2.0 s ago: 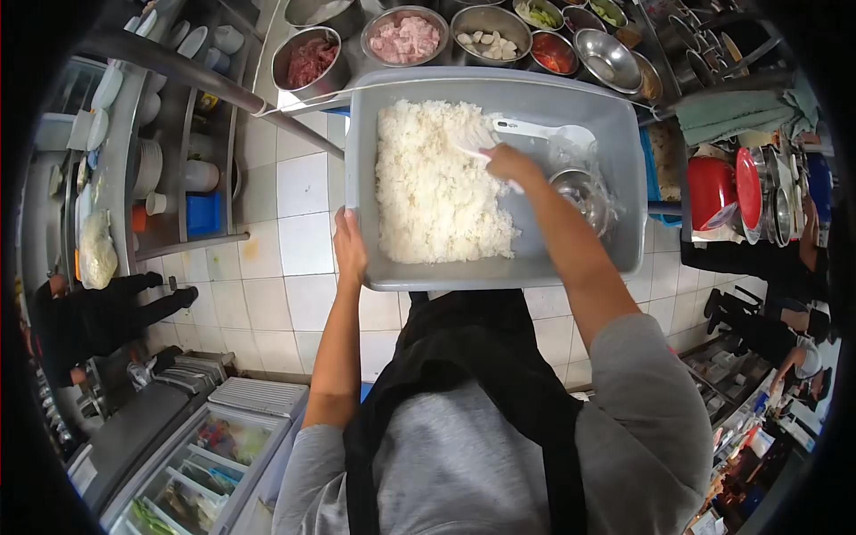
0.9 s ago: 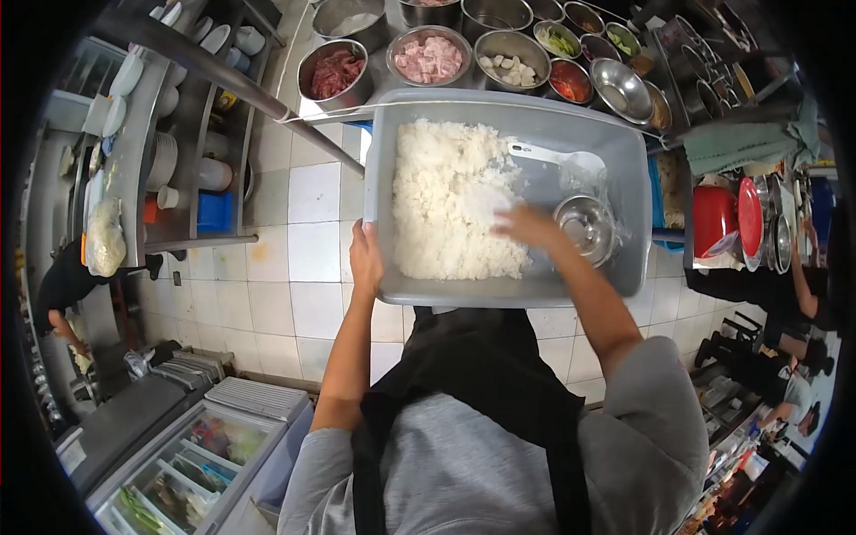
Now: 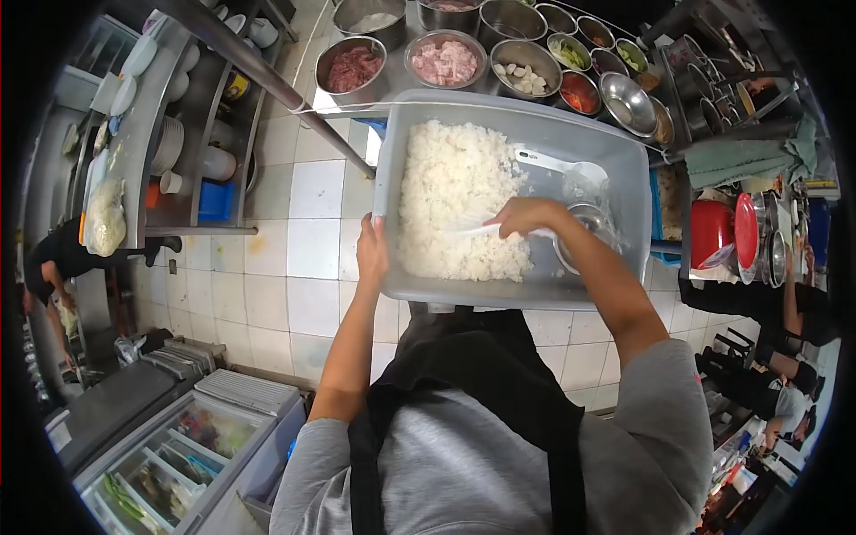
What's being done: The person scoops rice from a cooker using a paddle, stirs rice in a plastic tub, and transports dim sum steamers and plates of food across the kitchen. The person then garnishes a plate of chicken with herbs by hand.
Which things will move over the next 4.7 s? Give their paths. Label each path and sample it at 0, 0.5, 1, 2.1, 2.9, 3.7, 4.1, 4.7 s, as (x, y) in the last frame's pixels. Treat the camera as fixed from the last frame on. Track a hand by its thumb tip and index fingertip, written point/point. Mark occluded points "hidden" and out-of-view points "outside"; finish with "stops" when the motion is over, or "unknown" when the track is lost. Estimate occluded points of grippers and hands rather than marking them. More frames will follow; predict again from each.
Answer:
white slotted spatula: (488, 227) (475, 184) (495, 210) (531, 251) (473, 206) (554, 259) (503, 211) (449, 159)
right hand: (504, 236)/(493, 228) (475, 193)/(477, 196) (504, 228)/(502, 224) (544, 265)/(533, 259) (497, 228)/(495, 215) (570, 268)/(569, 267) (524, 232)/(524, 217) (464, 176)/(472, 176)

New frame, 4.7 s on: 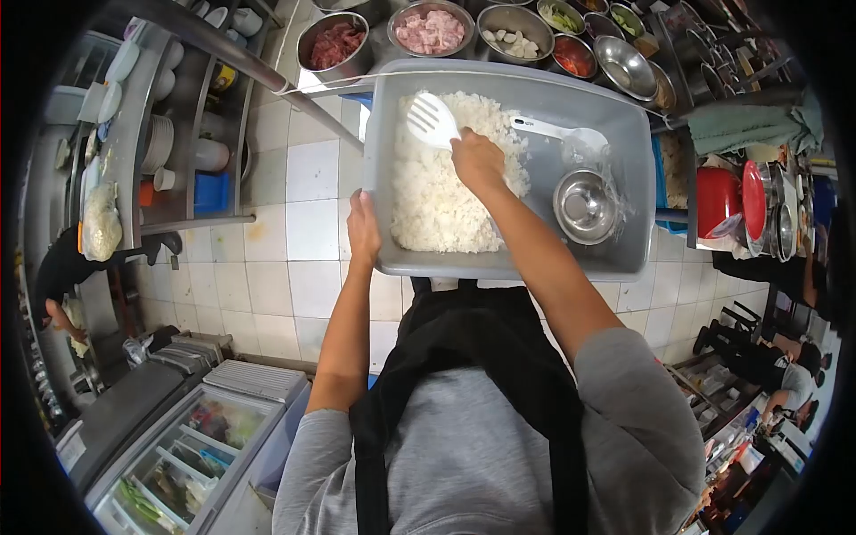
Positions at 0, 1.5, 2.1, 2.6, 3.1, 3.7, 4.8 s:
white slotted spatula: (439, 127) (477, 233) (485, 245) hidden hidden hidden hidden
left hand: (363, 192)/(362, 190) (363, 197)/(369, 191) (363, 194)/(370, 188) (412, 242)/(405, 240) unknown
right hand: (455, 143)/(463, 143) (480, 244)/(481, 237) (474, 262)/(475, 253) (399, 292)/(408, 278) unknown

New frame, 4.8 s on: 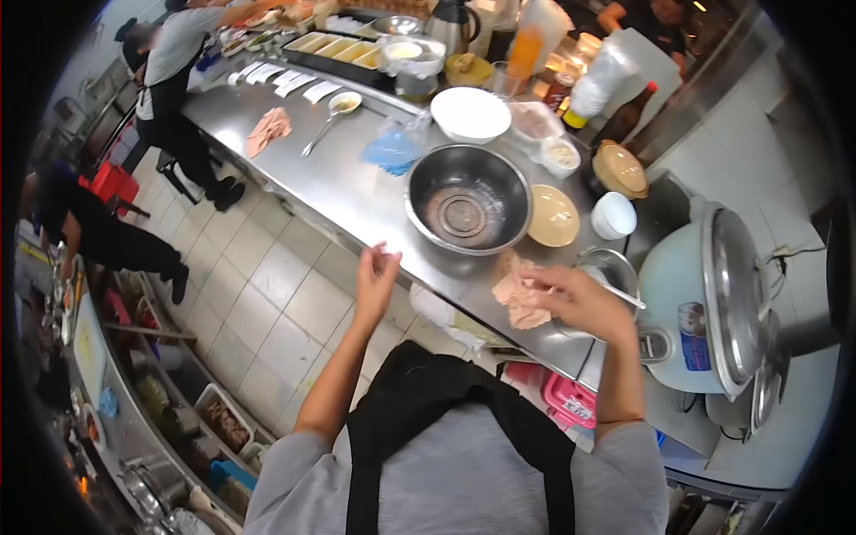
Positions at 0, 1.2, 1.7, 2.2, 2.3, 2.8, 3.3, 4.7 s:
large steel mixing bowl: (468, 199) (468, 199) (469, 198) (459, 142) (490, 139) (644, 445) (676, 532) outside
dark bottle covered with plastic bags: (598, 80) (590, 85) (609, 65) (712, 142) (757, 244) outside hidden hidden
small clear plastic bag: hidden (356, 225) (359, 218) (361, 211) (385, 211) (544, 452) (649, 521) outside
left hand: (403, 259)/(389, 245) (328, 191)/(341, 211) (421, 209)/(422, 224) (390, 167)/(397, 154) (416, 160)/(421, 158) (605, 434)/(601, 430) (671, 519)/(668, 519) outside
right hand: (531, 301)/(524, 276) (602, 57)/(617, 52) (626, 39)/(644, 33) unknown

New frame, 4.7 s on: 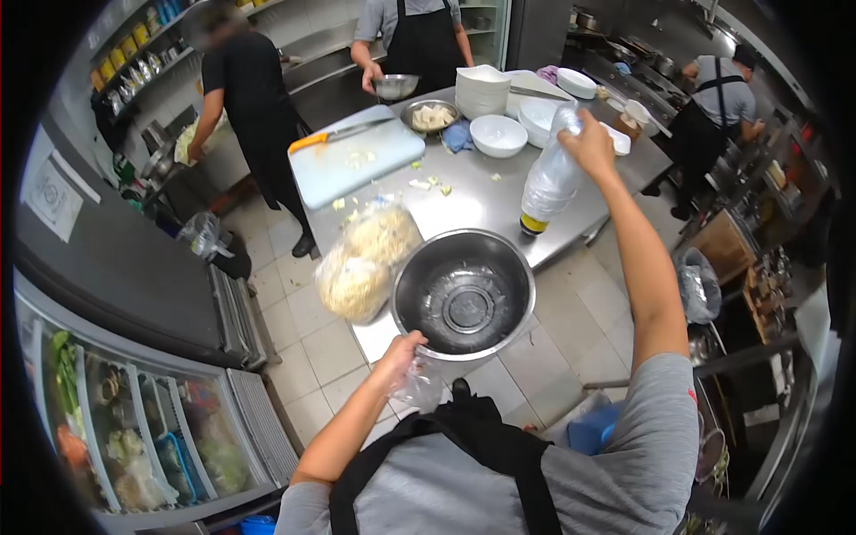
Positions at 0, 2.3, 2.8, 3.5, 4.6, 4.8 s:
large steel mixing bowl: (463, 294) (518, 183) stops
dark bottle covered with plastic bags: (551, 177) (527, 124) stops
small clear plastic bag: (417, 384) hidden hidden hidden (628, 191) (649, 168)
round white plate: (576, 80) (576, 80) (579, 79) (612, 147) (605, 175) (622, 160)
left hand: (422, 336)/(427, 347) (558, 314)/(558, 320) (620, 303)/(620, 311) (622, 147)/(616, 135) (617, 169)/(611, 174) (642, 150)/(629, 146)
right hand: (563, 133)/(578, 111) (594, 86)/(592, 89) (591, 85)/(591, 85) (639, 142)/(630, 131) (668, 154)/(668, 150) (663, 152)/(664, 140)

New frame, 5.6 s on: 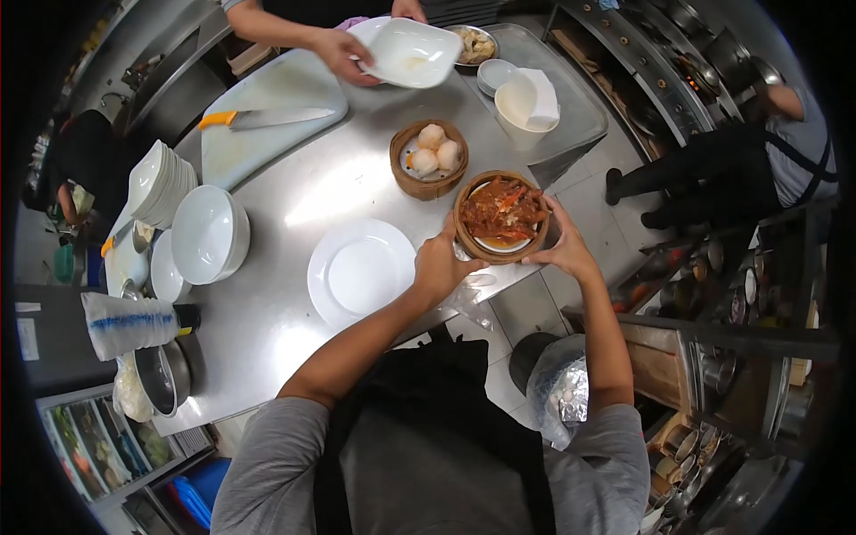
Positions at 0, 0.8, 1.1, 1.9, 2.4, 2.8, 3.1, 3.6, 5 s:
small clear plastic bag: (468, 301) (359, 368) (336, 398) (361, 358) (356, 356) (355, 351) (349, 347) (356, 364) (356, 367)
round white plate: (362, 274) (362, 274) (362, 274) (368, 279) (366, 280) (366, 280) (366, 278) (369, 281) (361, 293)
bamboo steamer of chicken feet: (502, 217) (348, 284) (353, 279) (360, 274) (358, 274) (358, 274) (361, 270) (363, 273) (357, 282)
left hand: (482, 265)/(456, 208) (351, 332)/(317, 291) (325, 360)/(297, 329) (348, 320)/(349, 317) (343, 319)/(345, 312) (338, 319)/(343, 311) (337, 316)/(341, 312) (354, 323)/(351, 326) (337, 326)/(338, 334)
right hand: (525, 260)/(543, 196) (395, 314)/(392, 241) (415, 300)/(412, 256) (463, 322)/(461, 318) (465, 333)/(461, 328) (448, 340)/(446, 334) (444, 344)/(443, 342) (429, 362)/(427, 356) (425, 339)/(424, 336)

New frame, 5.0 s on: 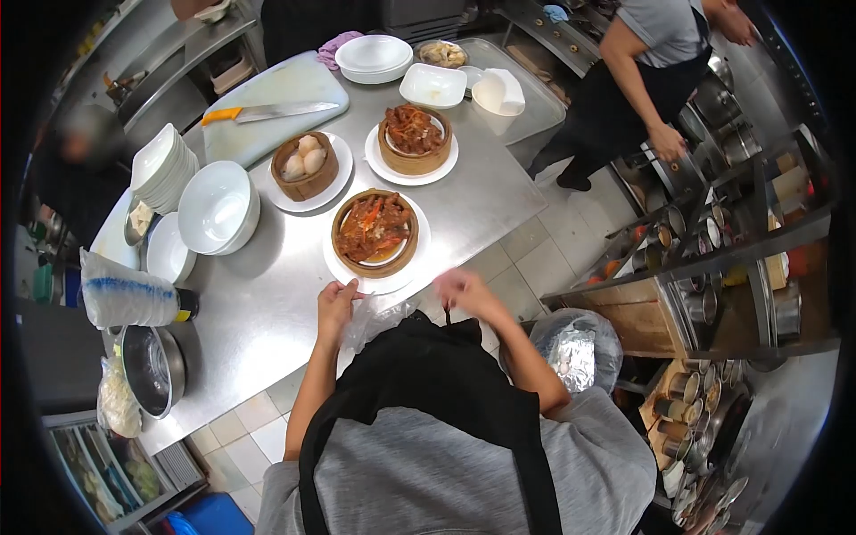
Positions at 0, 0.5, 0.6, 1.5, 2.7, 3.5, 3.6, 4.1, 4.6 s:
small clear plastic bag: (373, 321) (376, 322) (377, 321) (373, 324) hidden (364, 326) (363, 325) (372, 346) (318, 447)
round white plate: (377, 243) (374, 243) (375, 244) (373, 242) (374, 245) (376, 244) (377, 242) (372, 256) (265, 375)
bamboo steamer of chicken feet: (374, 233) (375, 234) (375, 235) (375, 233) (375, 233) (374, 233) (376, 232) (371, 251) (271, 365)
round white plate: (411, 155) (411, 153) (411, 152) (411, 153) (411, 152) (411, 152) (411, 152) (405, 146) (394, 216)
bamboo steamer of chicken feet: (413, 139) (414, 138) (413, 137) (411, 139) (412, 139) (412, 139) (412, 139) (405, 136) (397, 204)
left hand: (354, 280)/(354, 290) (357, 282)/(356, 287) (357, 282)/(355, 288) (359, 281)/(358, 284) (355, 318)/(355, 331) (362, 280)/(359, 273) (367, 281)/(363, 273) (371, 307)/(367, 306) (296, 413)/(289, 400)
right hand: (441, 279)/(438, 278) (456, 159)/(458, 140) (457, 159)/(456, 139) (457, 159)/(456, 148) (460, 255)/(453, 248) (431, 219)/(432, 221) (439, 190)/(439, 192) (439, 159)/(446, 152) (442, 216)/(444, 192)

